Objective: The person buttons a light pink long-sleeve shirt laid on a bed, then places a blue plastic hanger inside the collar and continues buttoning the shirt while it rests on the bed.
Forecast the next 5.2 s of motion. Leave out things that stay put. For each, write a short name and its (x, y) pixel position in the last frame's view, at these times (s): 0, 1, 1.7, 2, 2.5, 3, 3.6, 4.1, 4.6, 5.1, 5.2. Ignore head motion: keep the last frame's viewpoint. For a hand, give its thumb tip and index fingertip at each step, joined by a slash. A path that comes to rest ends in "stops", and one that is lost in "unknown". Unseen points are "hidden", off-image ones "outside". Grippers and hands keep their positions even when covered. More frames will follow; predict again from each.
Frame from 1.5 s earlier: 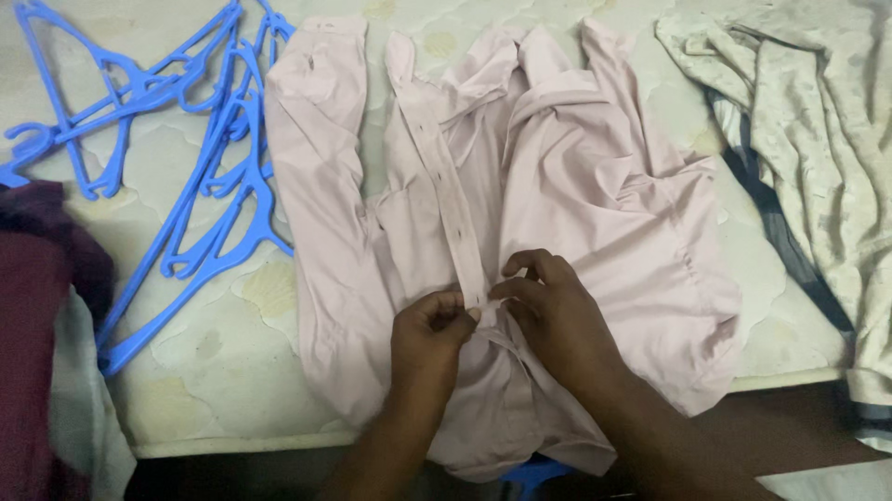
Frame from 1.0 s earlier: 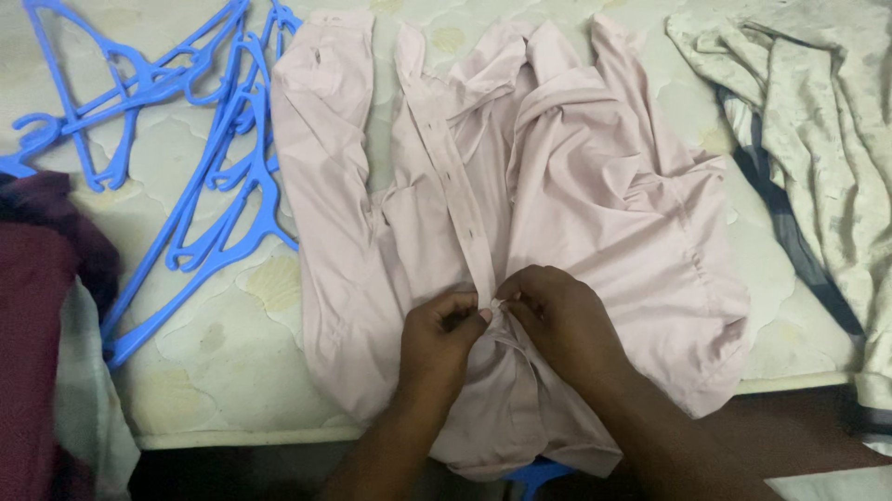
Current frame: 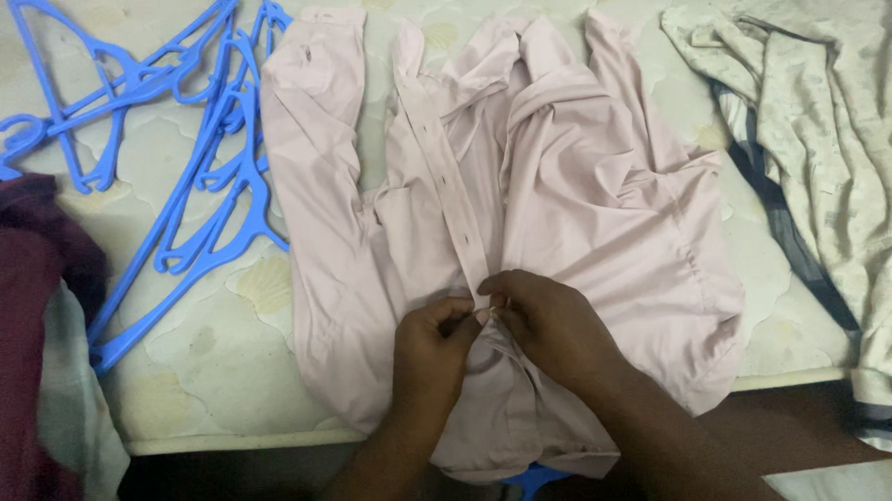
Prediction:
left hand: (486, 317)/(484, 312) (486, 323)/(485, 313) (481, 325)/(482, 313) (476, 322)/(476, 310) (475, 322)/(468, 316) (481, 328)/(469, 326) (483, 321)/(478, 310) (480, 322)/(476, 314) (475, 324)/(471, 312) stops
right hand: (494, 316)/(488, 291) (502, 319)/(489, 306) (499, 320)/(494, 311) (497, 320)/(490, 311) (493, 321)/(492, 314) (496, 319)/(491, 305) (495, 318)/(495, 308) stops

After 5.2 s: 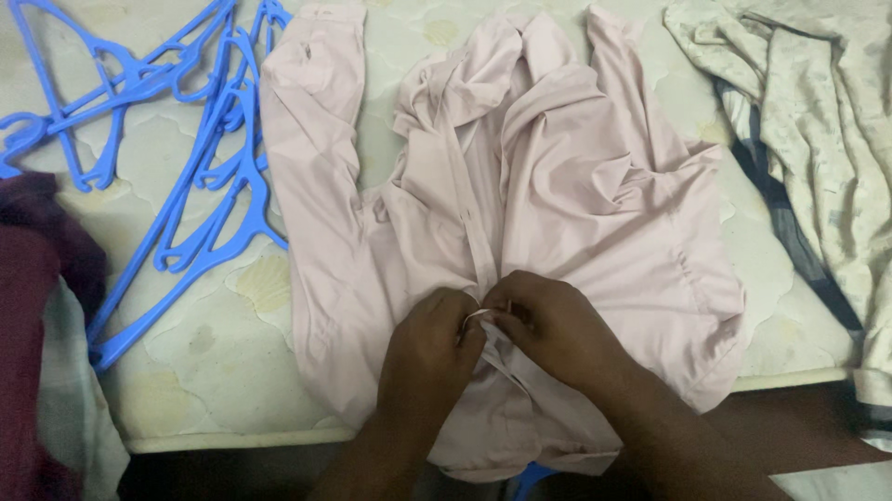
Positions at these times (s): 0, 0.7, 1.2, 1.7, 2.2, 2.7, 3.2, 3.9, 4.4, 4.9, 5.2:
left hand: (475, 320)/(469, 312) (478, 337)/(474, 313) (493, 363)/(475, 299) (485, 347)/(470, 311) (494, 338)/(476, 309) (499, 348)/(471, 299) (503, 350)/(499, 304) (479, 334)/(479, 311) (482, 334)/(482, 316) (489, 315)/(480, 315) (486, 324)/(480, 314)
right hand: (493, 318)/(494, 311) (515, 302)/(515, 291) (505, 321)/(511, 276) (533, 307)/(527, 295) (529, 300)/(527, 280) (524, 302)/(530, 290) (512, 312)/(507, 295) (506, 314)/(494, 298) (503, 314)/(495, 296) (500, 317)/(497, 305) (504, 314)/(508, 298)

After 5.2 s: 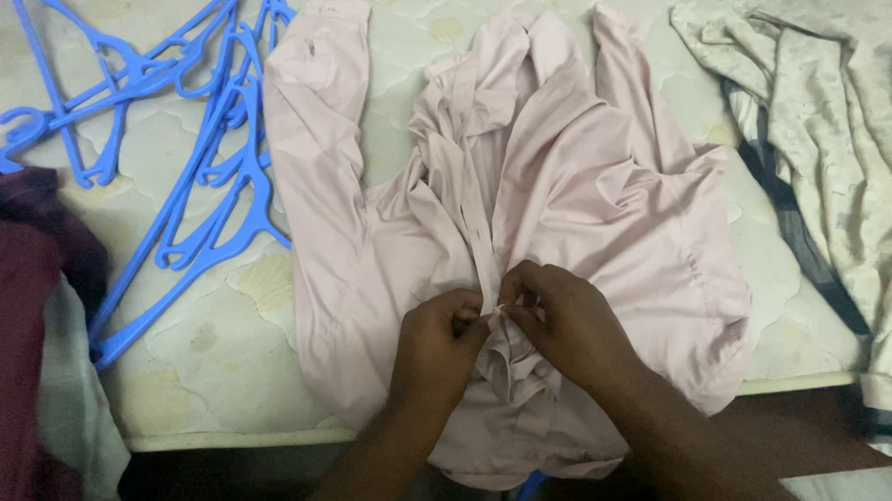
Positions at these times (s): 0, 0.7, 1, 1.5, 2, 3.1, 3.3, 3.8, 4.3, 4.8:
left hand: (490, 322)/(484, 312) (487, 319)/(488, 306) (489, 316)/(492, 304) (486, 314)/(486, 306) (488, 318)/(480, 315) (488, 321)/(487, 314) (488, 319)/(485, 313) (487, 328)/(476, 318) (488, 346)/(494, 314) (485, 331)/(485, 311)
right hand: (508, 313)/(513, 297) (510, 320)/(486, 289) (504, 312)/(498, 297) (501, 313)/(499, 300) (498, 316)/(496, 306) (499, 324)/(497, 305) (499, 323)/(498, 305) (501, 328)/(499, 316) (514, 306)/(508, 288) (505, 316)/(507, 309)

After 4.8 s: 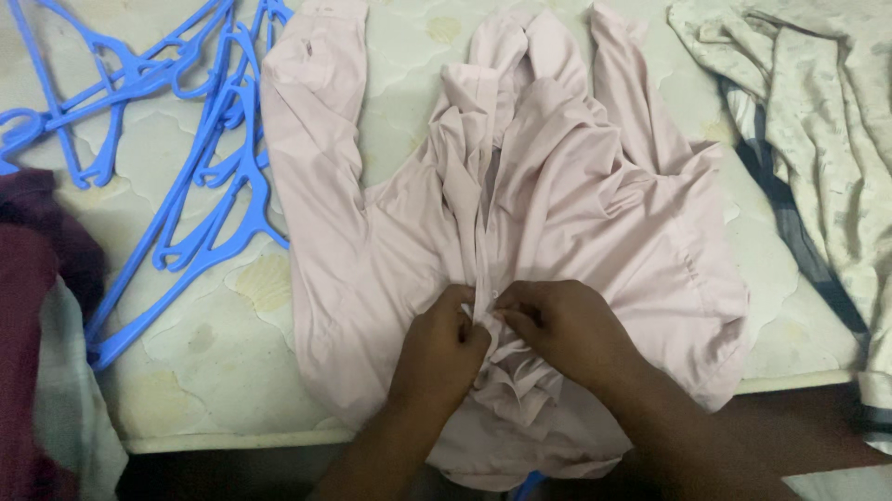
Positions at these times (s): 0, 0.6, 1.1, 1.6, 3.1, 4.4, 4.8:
left hand: (483, 332)/(483, 311) (497, 326)/(491, 293) (481, 319)/(486, 308) (482, 323)/(487, 313) (486, 324)/(488, 311) (490, 313)/(487, 310) (490, 310)/(486, 307)

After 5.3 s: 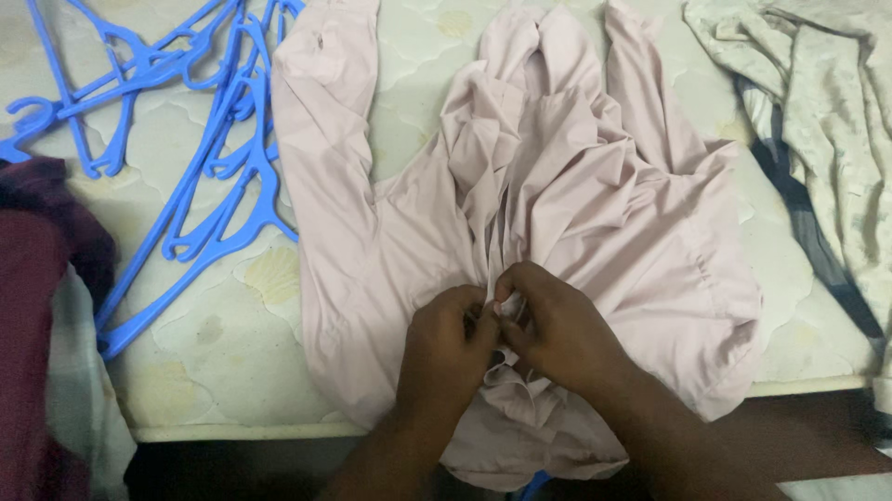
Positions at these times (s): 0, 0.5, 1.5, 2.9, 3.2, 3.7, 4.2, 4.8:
right hand: (499, 321)/(499, 301) (498, 312)/(507, 302) (507, 304)/(506, 296) (504, 306)/(490, 285) (501, 304)/(503, 293) (502, 307)/(507, 293) (508, 318)/(509, 295) (512, 319)/(511, 302)

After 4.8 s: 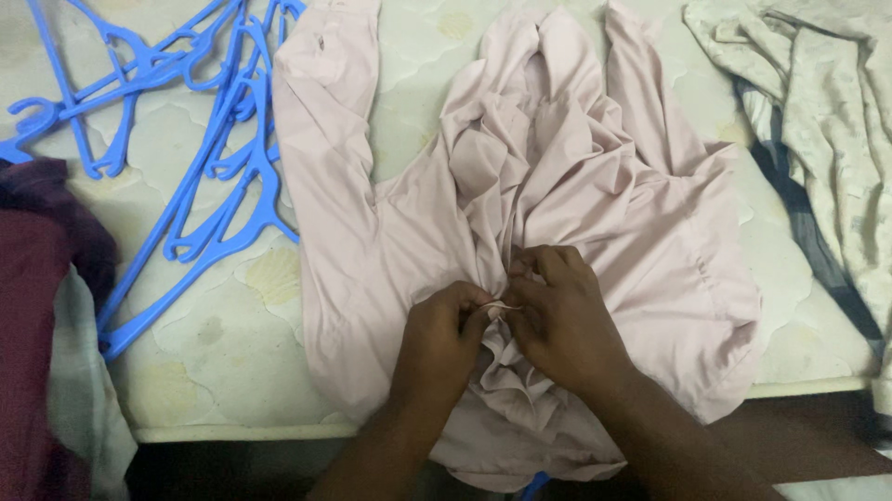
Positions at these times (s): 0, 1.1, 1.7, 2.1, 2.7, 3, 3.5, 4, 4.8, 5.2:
left hand: (495, 305)/(491, 304) (506, 321)/(495, 318) (486, 298)/(492, 286) (491, 306)/(491, 295) (477, 307)/(472, 301) (484, 308)/(487, 294) (503, 355)/(502, 348) (508, 402)/(509, 396) (522, 333)/(488, 299) (521, 354)/(494, 314)
right hand: (512, 319)/(511, 302) (521, 316)/(518, 302) (504, 308)/(504, 294) (512, 305)/(504, 285) (515, 296)/(521, 290) (521, 302)/(522, 297) (526, 310)/(532, 302) (517, 329)/(511, 308) (529, 330)/(517, 307) (516, 333)/(505, 307)

